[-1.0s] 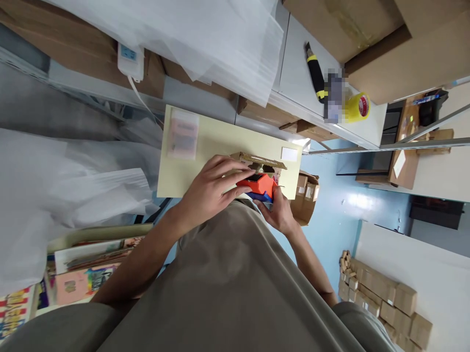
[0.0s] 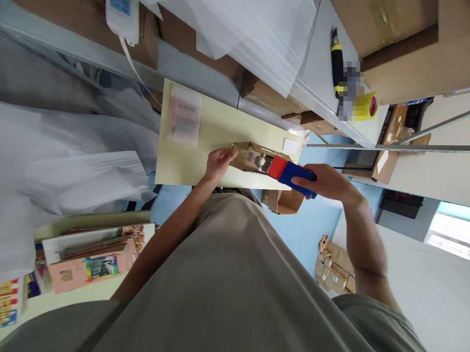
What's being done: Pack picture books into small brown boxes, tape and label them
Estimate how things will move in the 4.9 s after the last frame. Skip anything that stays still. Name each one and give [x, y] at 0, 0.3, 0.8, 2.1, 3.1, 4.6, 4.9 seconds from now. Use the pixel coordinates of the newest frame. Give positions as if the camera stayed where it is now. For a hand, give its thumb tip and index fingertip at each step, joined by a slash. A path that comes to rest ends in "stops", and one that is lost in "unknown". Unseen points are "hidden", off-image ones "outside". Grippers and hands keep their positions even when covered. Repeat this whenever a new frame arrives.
orange and blue tape dispenser: [291, 175] [282, 169] [277, 171] [293, 176] [285, 173] [309, 178] [297, 175]
small brown cardboard box: [258, 159] [258, 159] [255, 159] [264, 164] [251, 163] [245, 165] [247, 163]
left hand: [239, 149]/[235, 156] [242, 152]/[241, 157] [245, 163]/[235, 145] [253, 172]/[260, 161] [265, 165]/[253, 152] [246, 154]/[241, 154] [248, 154]/[242, 154]
right hand: [288, 179]/[302, 185] [278, 171]/[294, 177] [273, 174]/[287, 177] [289, 178]/[303, 182] [286, 175]/[283, 171] [311, 180]/[311, 182] [296, 177]/[299, 178]

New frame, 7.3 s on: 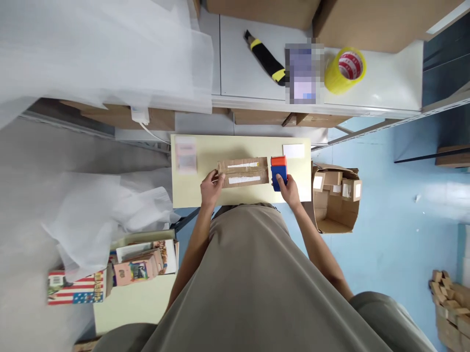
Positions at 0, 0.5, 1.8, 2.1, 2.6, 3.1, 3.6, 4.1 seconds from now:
orange and blue tape dispenser: [281, 174] [273, 170] [233, 66] stops
small brown cardboard box: [244, 172] [240, 176] [237, 176] [239, 175] [240, 173] [247, 168] [246, 167] [243, 160]
left hand: [222, 174]/[222, 172] [218, 177]/[219, 172] [214, 156]/[214, 147] [219, 176]/[216, 171] [218, 172]/[221, 175] [224, 188]/[227, 181] [224, 169]/[223, 159] [220, 178]/[219, 165]

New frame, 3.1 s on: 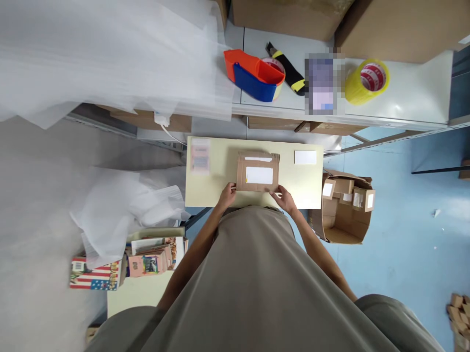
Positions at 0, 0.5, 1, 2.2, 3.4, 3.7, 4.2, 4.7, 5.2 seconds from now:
picture book wrapped in white foam: [201, 156] [201, 156] [201, 156] [201, 156] [202, 161] [203, 168] [211, 172] [237, 147] [266, 161]
left hand: [235, 190]/[238, 184] [236, 172]/[235, 162] [232, 180]/[231, 168] [224, 168]/[227, 164] [201, 174]/[201, 166] [201, 176]/[201, 172] [199, 173]/[208, 173] [225, 155]/[225, 152] [253, 163]/[258, 161]
right hand: [269, 191]/[272, 187] [277, 171]/[277, 171] [273, 178]/[273, 174] [280, 166]/[284, 166] [201, 166]/[205, 167] [206, 178]/[206, 176] [214, 183]/[216, 177] [269, 172]/[266, 165] [276, 174]/[276, 161]

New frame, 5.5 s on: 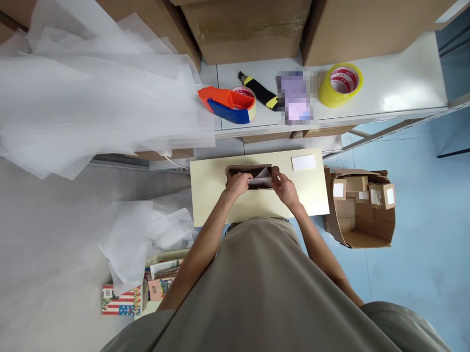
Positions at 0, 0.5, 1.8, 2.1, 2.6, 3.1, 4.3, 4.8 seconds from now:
small brown cardboard box: [253, 177] [253, 179] [252, 179] [254, 178] [253, 183] [254, 190] [247, 189] [247, 189]
picture book wrapped in white foam: [260, 177] [254, 183] [247, 179] [247, 179] hidden hidden hidden hidden
left hand: [249, 183]/[254, 181] [248, 184]/[251, 178] [245, 189]/[239, 177] [236, 180]/[232, 166] [234, 186]/[234, 181] [235, 192]/[236, 190] [224, 158]/[229, 152] [218, 147]/[221, 138]
right hand: [273, 184]/[271, 172] [275, 182]/[274, 175] [262, 187]/[263, 176] [272, 180]/[274, 165] [272, 186]/[267, 179] [271, 189]/[271, 187] [251, 146]/[251, 135] [224, 112]/[230, 103]

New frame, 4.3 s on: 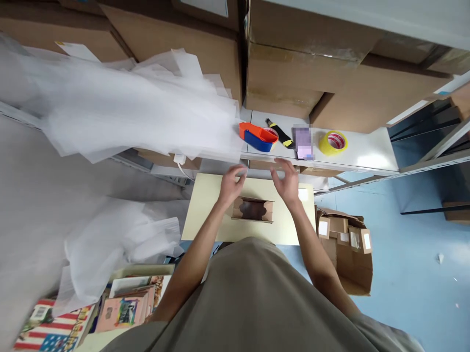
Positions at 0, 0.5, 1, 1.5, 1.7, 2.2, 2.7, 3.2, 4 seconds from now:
orange and blue tape dispenser: [258, 137] [258, 135] [246, 191] [235, 207] [232, 212] [223, 224] [232, 229] [234, 213] [232, 212]
left hand: [244, 175]/[248, 171] [248, 164]/[251, 158] [240, 208]/[240, 205] [226, 221]/[228, 218] [207, 208]/[218, 204] [206, 207]/[212, 210] [217, 213]/[224, 218] [230, 205]/[232, 210] [234, 211]/[235, 206]
right hand: [272, 168]/[271, 161] [254, 142]/[258, 137] [242, 203]/[250, 201] [227, 218]/[237, 213] unknown

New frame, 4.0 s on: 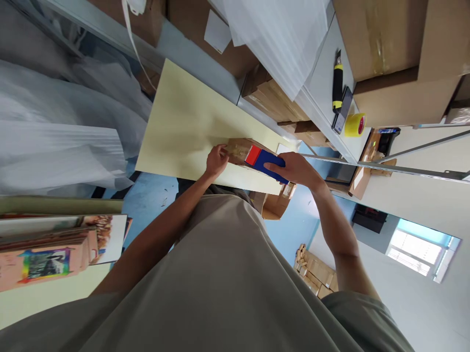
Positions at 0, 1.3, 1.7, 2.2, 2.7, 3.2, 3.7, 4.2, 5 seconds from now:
orange and blue tape dispenser: [267, 163] [261, 166] [258, 172] [257, 177] [257, 178] [281, 177] [275, 176] [274, 175] [267, 169]
small brown cardboard box: [244, 153] [254, 154] [256, 159] [258, 163] [258, 164] [257, 168] [257, 170] [253, 170] [252, 161]
left hand: [229, 152]/[229, 147] [252, 167]/[257, 151] [249, 169]/[255, 157] [246, 169]/[250, 164] [247, 169]/[250, 167] [246, 171]/[252, 163] [247, 175]/[252, 161] [246, 173]/[240, 167] [242, 154]/[236, 155]
right hand: [260, 164]/[276, 174] [257, 170]/[270, 174] [253, 175]/[265, 177] [254, 180]/[267, 182] [254, 181]/[267, 182] [277, 178]/[289, 183] [272, 177]/[276, 177] [273, 177]/[273, 174] [265, 170]/[263, 167]

